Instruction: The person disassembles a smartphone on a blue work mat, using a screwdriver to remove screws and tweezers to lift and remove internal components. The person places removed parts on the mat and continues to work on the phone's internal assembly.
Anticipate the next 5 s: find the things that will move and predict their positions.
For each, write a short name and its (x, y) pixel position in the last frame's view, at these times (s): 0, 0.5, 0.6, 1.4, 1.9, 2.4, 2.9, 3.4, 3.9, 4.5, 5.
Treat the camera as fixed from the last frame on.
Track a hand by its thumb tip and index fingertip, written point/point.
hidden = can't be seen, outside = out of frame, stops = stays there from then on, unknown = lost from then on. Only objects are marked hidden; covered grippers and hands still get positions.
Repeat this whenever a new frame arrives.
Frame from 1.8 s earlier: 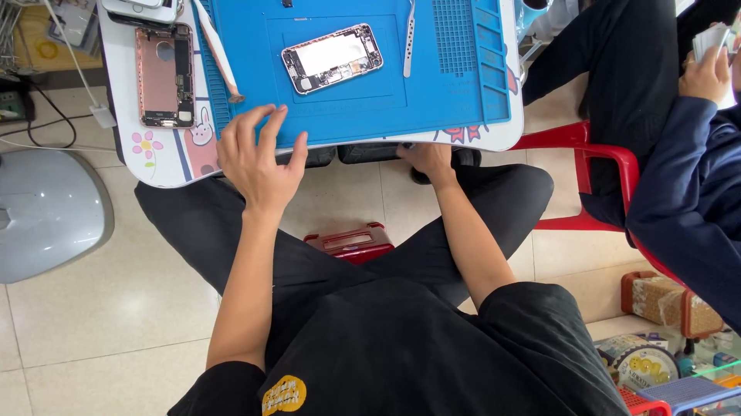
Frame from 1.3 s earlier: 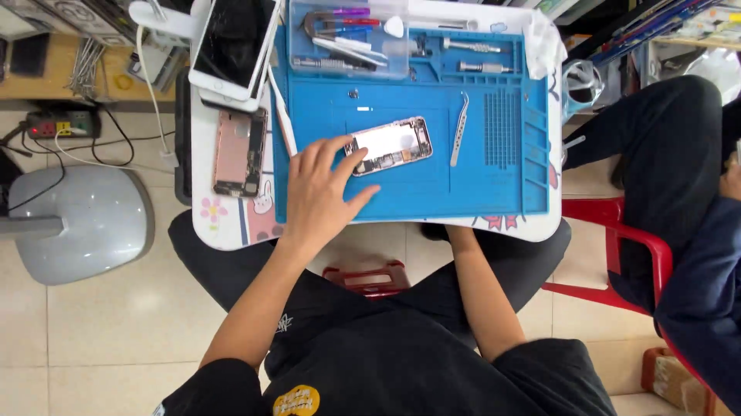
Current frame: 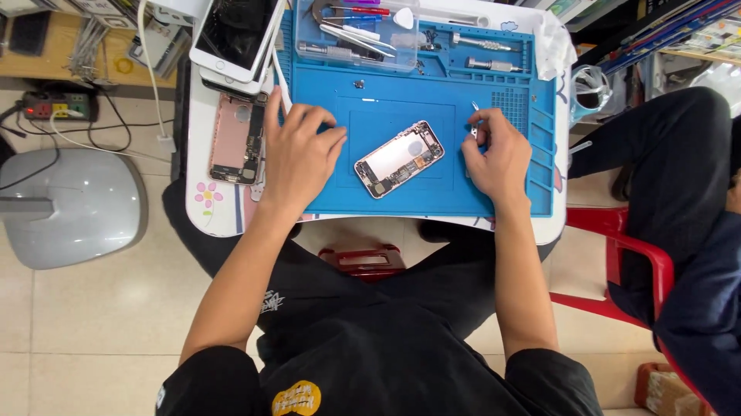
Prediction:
opened rose-gold phone chassis: (398, 158) (398, 158) (398, 158) (398, 158) (383, 166) (377, 171) (400, 162) stops
curved metal tweezers: (475, 131) (475, 133) (476, 133) (477, 130) (477, 130) (477, 130) (472, 114) (452, 131) stops
slim silver precision screwdriver: (482, 43) (482, 43) (482, 43) (482, 43) (482, 43) (482, 43) (482, 43) (482, 43) (482, 43) (484, 38) (430, 43)
left hand: (345, 134)/(342, 135) (334, 127)/(331, 134) (330, 126)/(327, 133) (350, 121)/(344, 125) (337, 118)/(336, 113) (361, 184)/(369, 173) (419, 184)/(400, 167) (406, 175)/(406, 165) (403, 168)/(403, 162) (407, 173)/(404, 164) (406, 176)/(403, 164)
right hand: (472, 137)/(473, 126) (475, 137)/(471, 128) (475, 136)/(470, 129) (458, 130)/(463, 134) (417, 130)/(413, 132) (461, 123)/(479, 110) (468, 111)/(476, 97) (434, 67)/(431, 70) (391, 14)/(391, 19) (475, 45)/(484, 34) (428, 39)/(426, 39)

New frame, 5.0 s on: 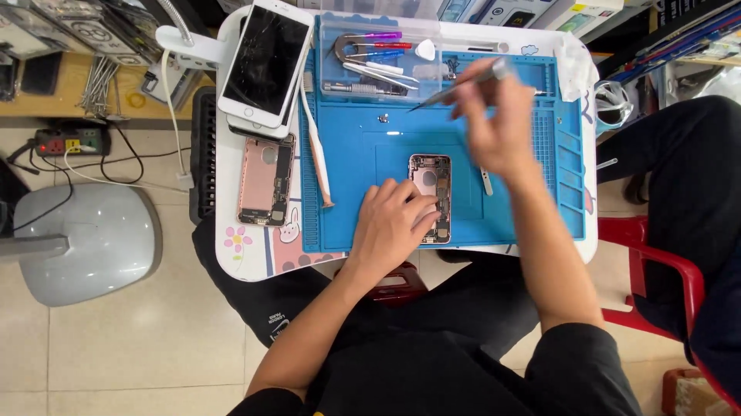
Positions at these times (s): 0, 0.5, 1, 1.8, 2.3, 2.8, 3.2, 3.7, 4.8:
slim silver precision screwdriver: (463, 86) (398, 115) (480, 102) (510, 121) (505, 126) (512, 129) (519, 131) (521, 131) (453, 140)
left hand: (437, 213)/(433, 200) (436, 213)/(429, 207) (416, 166)/(413, 162) (445, 153)/(450, 138) (443, 151)/(451, 147) (445, 152)/(453, 148) (448, 155)/(458, 152) (446, 158)/(457, 153) (419, 187)/(412, 180)
right hand: (463, 83)/(460, 83) (401, 112)/(401, 109) (504, 90)/(486, 85) (497, 122)/(489, 119) (499, 128)/(491, 124) (502, 132)/(498, 127) (508, 136)/(502, 131) (509, 136)/(503, 131) (435, 144)/(434, 149)

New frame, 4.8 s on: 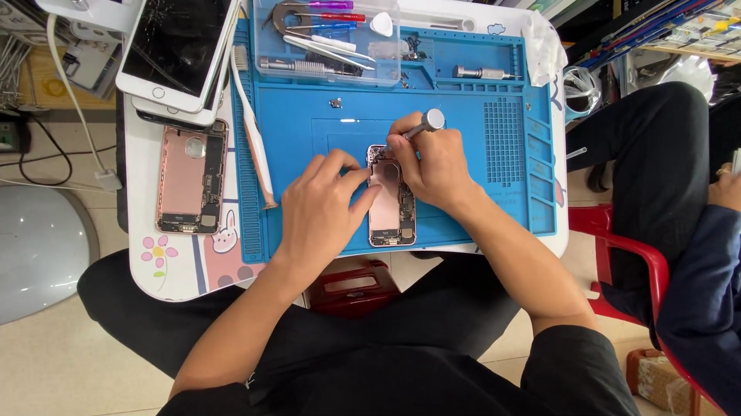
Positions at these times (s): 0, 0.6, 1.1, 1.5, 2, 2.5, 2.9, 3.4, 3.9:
slim silver precision screwdriver: (412, 132) (402, 142) (393, 143) (393, 143) (397, 143) (396, 148) (477, 71) (557, 39) (467, 53)
left hand: (376, 186)/(367, 178) (375, 185)/(368, 179) (378, 185)/(370, 179) (378, 185)/(370, 179) (378, 185)/(370, 177) (379, 182)/(370, 177) (385, 186)/(376, 164) (387, 184)/(377, 152) (384, 182)/(376, 153)
right hand: (392, 135)/(391, 142) (375, 142)/(371, 131) (405, 140)/(394, 115) (393, 134)/(387, 122) (390, 138)/(395, 130) (390, 143)/(391, 144) (513, 61)/(523, 42) (575, 24)/(578, 7) (467, 52)/(455, 38)

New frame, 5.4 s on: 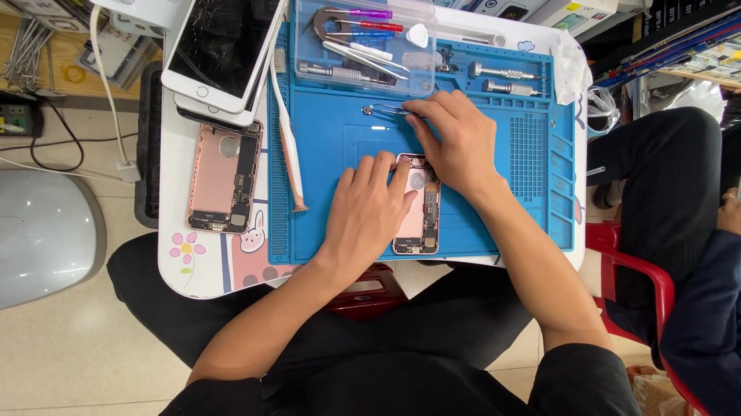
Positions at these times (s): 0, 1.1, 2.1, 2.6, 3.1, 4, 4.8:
curved metal tweezers: (405, 112) (422, 117) (445, 151) (444, 152) (444, 151) (443, 151) (430, 155)
tiny metal bracket: (367, 110) (382, 115) (409, 158) (409, 158) (408, 157) hidden hidden
right hand: (411, 112)/(406, 107) (429, 113)/(424, 115) (452, 147)/(452, 151) (451, 149)/(453, 151) (452, 149)/(453, 150) (430, 157)/(426, 152) (421, 161)/(412, 154)

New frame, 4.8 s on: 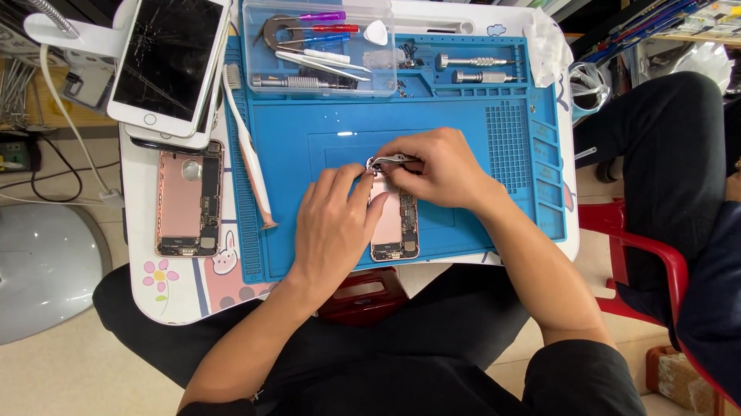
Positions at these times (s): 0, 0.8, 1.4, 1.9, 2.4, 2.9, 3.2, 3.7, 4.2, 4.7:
curved metal tweezers: (397, 159) (397, 160) (399, 161) (400, 158) (398, 160) (399, 161) (395, 166) (398, 158) (409, 150) (408, 152)

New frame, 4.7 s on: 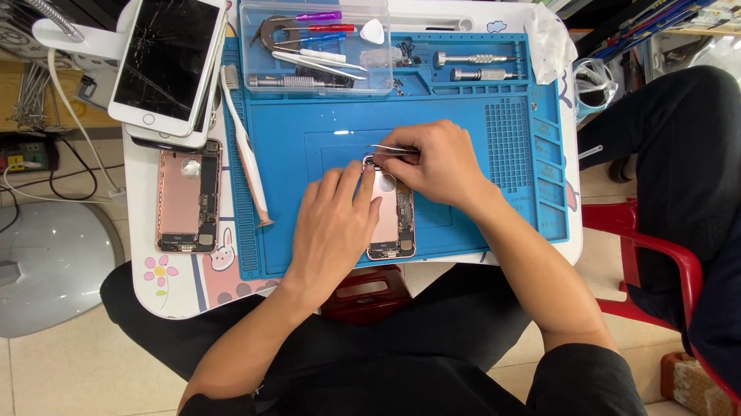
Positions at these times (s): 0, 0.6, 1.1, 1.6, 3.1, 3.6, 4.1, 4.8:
curved metal tweezers: (405, 150) (412, 120) (432, 128) (426, 131) stops
thick silver precision screwdriver: (485, 75) (485, 75) (485, 75) (485, 75) (423, 118) (410, 137) (436, 147) (423, 158)
left hand: (379, 199)/(370, 172) (376, 197)/(369, 173) (370, 194)/(368, 170) (365, 189)/(365, 165) (352, 175)/(348, 162) (353, 176)/(356, 172) (366, 181)/(361, 180) (367, 189)/(361, 185)
right hand: (387, 158)/(379, 155) (415, 122)/(406, 107) (448, 130)/(433, 129) (471, 91)/(471, 62) (448, 96)/(420, 109) (432, 112)/(409, 126) (426, 150)/(414, 149) (404, 165)/(398, 159)

